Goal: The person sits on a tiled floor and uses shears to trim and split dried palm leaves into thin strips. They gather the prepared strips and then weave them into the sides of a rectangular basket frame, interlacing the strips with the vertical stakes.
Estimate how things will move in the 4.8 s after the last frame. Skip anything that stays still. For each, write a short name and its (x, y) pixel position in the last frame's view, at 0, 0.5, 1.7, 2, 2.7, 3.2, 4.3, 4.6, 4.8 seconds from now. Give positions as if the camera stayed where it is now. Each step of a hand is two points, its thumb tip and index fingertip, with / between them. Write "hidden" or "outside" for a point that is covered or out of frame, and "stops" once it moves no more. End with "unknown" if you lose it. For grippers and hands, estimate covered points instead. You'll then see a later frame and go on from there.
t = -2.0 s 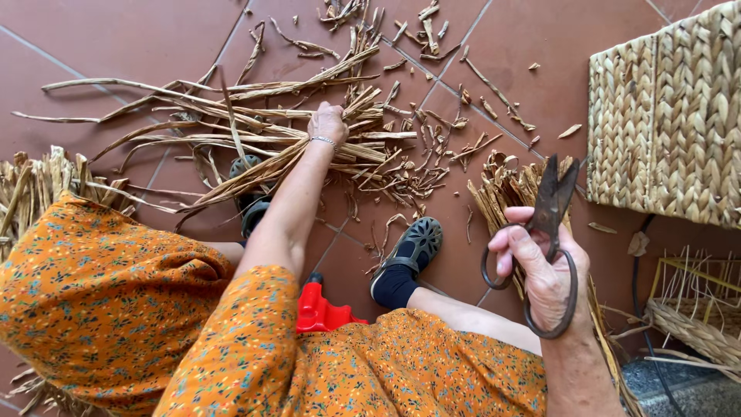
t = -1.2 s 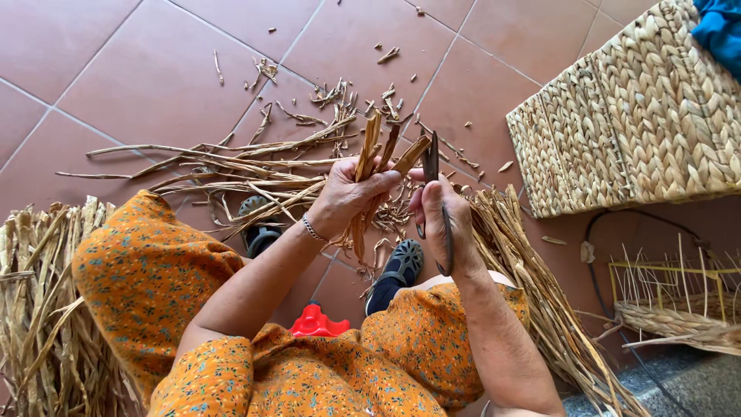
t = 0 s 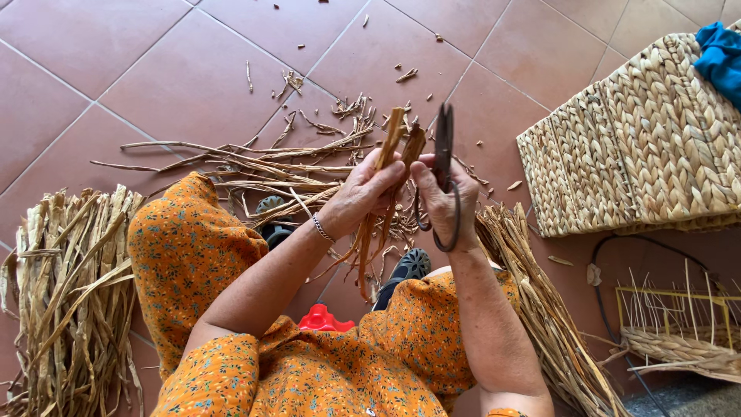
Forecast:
dark metal shears: (442, 171) (445, 171) (417, 198) (385, 256) (354, 261) (415, 162) (445, 165) (454, 162) (445, 164)
bunch of dried leaf strips: (382, 185) (388, 182) (367, 178) (333, 142) (317, 80) (374, 110) (385, 131) (372, 131) (368, 125)
left hand: (396, 166)/(403, 166) (399, 173)/(409, 179) (351, 155)/(374, 164) (332, 119)/(344, 122) (330, 46)/(341, 49) (367, 101)/(387, 106) (389, 152)/(395, 125) (382, 130)/(382, 128) (376, 127)/(373, 126)
right hand: (421, 165)/(421, 166) (424, 161)/(421, 166) (389, 204)/(391, 197) (369, 256)/(367, 248) (357, 290)/(342, 246) (404, 173)/(408, 140) (438, 163)/(430, 157) (449, 159)/(436, 146) (440, 160)/(430, 152)

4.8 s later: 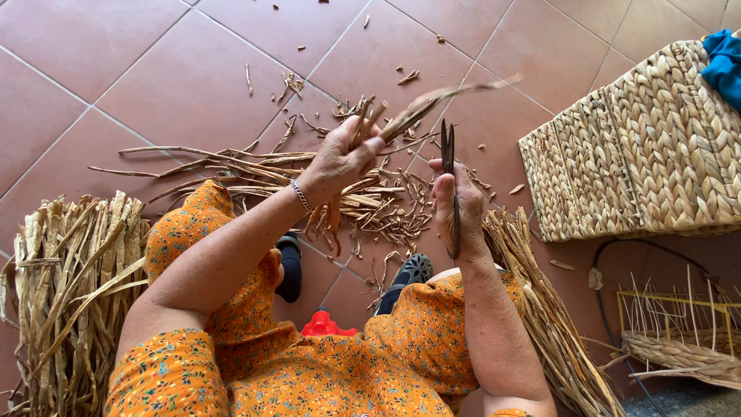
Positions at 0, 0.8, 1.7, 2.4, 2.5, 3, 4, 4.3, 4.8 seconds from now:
dark metal shears: (449, 180) (415, 193) (487, 174) (515, 170) (521, 172) (510, 177) (447, 192) (616, 280) (574, 385)
bunch of dried leaf strips: (370, 139) (371, 144) (372, 153) (346, 145) (348, 146) (363, 141) (444, 172) (589, 259) (568, 363)
left hand: (379, 141)/(376, 139) (379, 138)/(386, 134) (377, 153)/(384, 152) (345, 140)/(353, 141) (345, 143)/(355, 144) (352, 120)/(383, 124) (426, 178)/(442, 151) (400, 162)/(406, 152) (368, 204)/(371, 190)
right hand: (445, 178)/(433, 166) (405, 191)/(403, 182) (492, 171)/(466, 168) (539, 166)/(500, 150) (541, 168)/(502, 154) (503, 169)/(482, 164) (438, 185)/(442, 175) (600, 255)/(583, 250) (594, 365)/(586, 367)

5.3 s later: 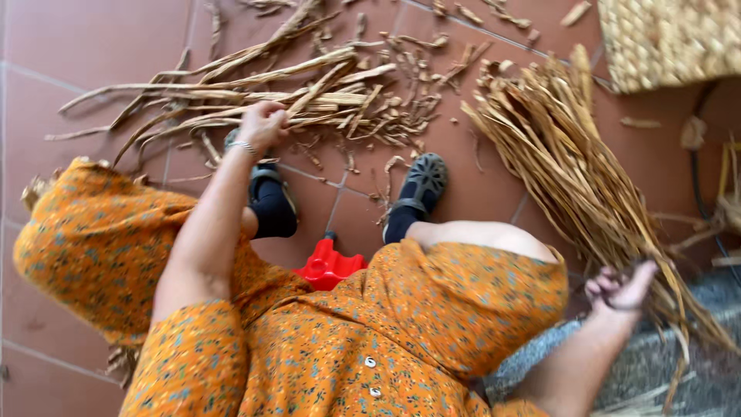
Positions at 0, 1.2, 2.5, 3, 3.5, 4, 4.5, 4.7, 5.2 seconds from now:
dark metal shears: (619, 290) (618, 215) (445, 154) (450, 150) (459, 129) (493, 135) (495, 155) (493, 161) (507, 177)
bunch of dried leaf strips: hidden (280, 52) (357, 169) (367, 169) (379, 166) (353, 164) (132, 142) (187, 99) hidden
left hand: (288, 109)/(290, 107) (306, 40)/(298, 19) (386, 140)/(391, 131) (391, 129)/(406, 140) (401, 166)/(393, 137) (366, 133)/(379, 132) (190, 42)/(188, 35) (254, 19)/(250, 26) (326, 63)/(329, 51)
right hand: (663, 261)/(627, 260) (629, 201)/(609, 197) (430, 168)/(430, 112) (458, 147)/(429, 138) (420, 124)/(431, 132) (458, 120)/(467, 136) (456, 145)/(462, 139) (457, 149)/(459, 143) (473, 165)/(478, 156)

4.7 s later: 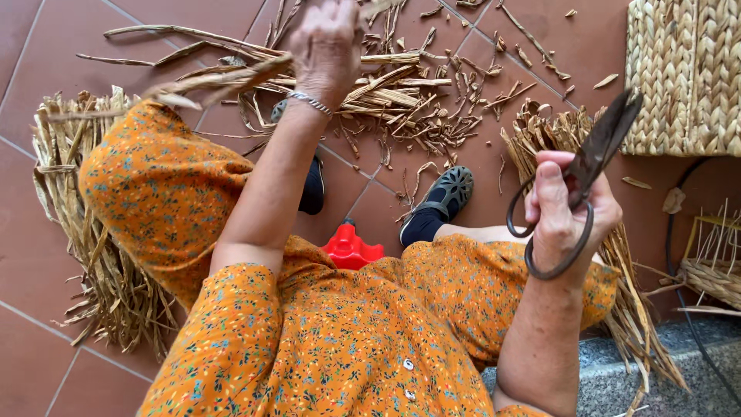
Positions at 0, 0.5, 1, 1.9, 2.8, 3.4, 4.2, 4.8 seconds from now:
dark metal shears: (575, 180) (576, 196) (550, 181) (507, 139) (486, 110) (460, 137) (469, 134) (568, 131)
bunch of dried leaf strips: hidden (359, 70) (370, 68) (433, 125) (414, 110) (399, 126) (396, 136) outside
left hand: (358, 11)/(352, 16) (381, 68)/(387, 59) (418, 48)/(416, 38) (470, 102)/(468, 106) (442, 83)/(451, 85) (425, 89)/(437, 78) (427, 108)/(438, 105) outside
right hand: (549, 163)/(545, 160) (548, 181)/(548, 176) (525, 174)/(520, 163) (514, 126)/(480, 115) (489, 105)/(457, 111) (454, 129)/(437, 109) (497, 120)/(452, 126) (630, 128)/(530, 121)

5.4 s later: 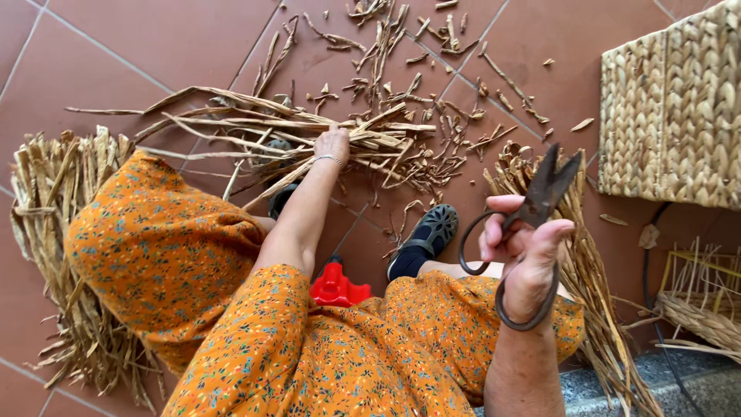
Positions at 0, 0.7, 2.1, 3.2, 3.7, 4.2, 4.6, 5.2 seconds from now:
dark metal shears: (530, 220) (572, 198) (466, 226) (459, 217) (507, 212) (521, 234) (539, 258) (554, 275)
bunch of dried leaf strips: (324, 141) (408, 197) (400, 194) (405, 192) (338, 145) hidden hidden hidden
bunch of dried leaf strips: hidden hidden hidden hidden hidden hidden (332, 131) (371, 134)
left hand: (343, 137)/(347, 132) (413, 204)/(419, 196) (441, 175)/(440, 168) (436, 172)/(437, 173) (352, 119)/(362, 125) unknown
right hand: (575, 228)/(496, 203) (521, 184)/(547, 166) (456, 218)/(448, 186) (452, 220)/(447, 203) (534, 215)/(478, 201) (555, 245)/(489, 222) (578, 275)/(507, 243) (588, 287)/(520, 254)

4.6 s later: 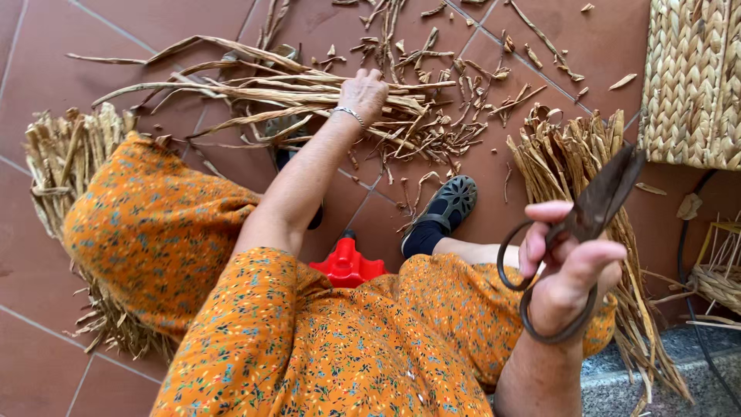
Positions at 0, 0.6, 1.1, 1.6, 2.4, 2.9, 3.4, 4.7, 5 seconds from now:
dark metal shears: (573, 235) (590, 253) (515, 202) (484, 187) (525, 180) (563, 209) (575, 232) (528, 162) (498, 165)
bunch of dried leaf strips: (342, 95) (385, 95) (420, 117) (414, 161) (350, 205) (306, 117) (290, 86) stops
bunch of dried leaf strips: hidden hidden hidden hidden hidden hidden (319, 133) (408, 155) (397, 144)
left hand: (375, 100)/(382, 94) (446, 100)/(445, 81) (459, 104)/(460, 99) (456, 124)/(458, 121) (397, 93)/(399, 76) unknown
right hand: (621, 257)/(535, 217) (631, 269)/(549, 228) (522, 202)/(481, 175) (481, 185)/(455, 159) (559, 183)/(488, 168) (624, 234)/(524, 197) (631, 255)/(531, 212) (483, 166)/(492, 148) (454, 167)/(456, 155)

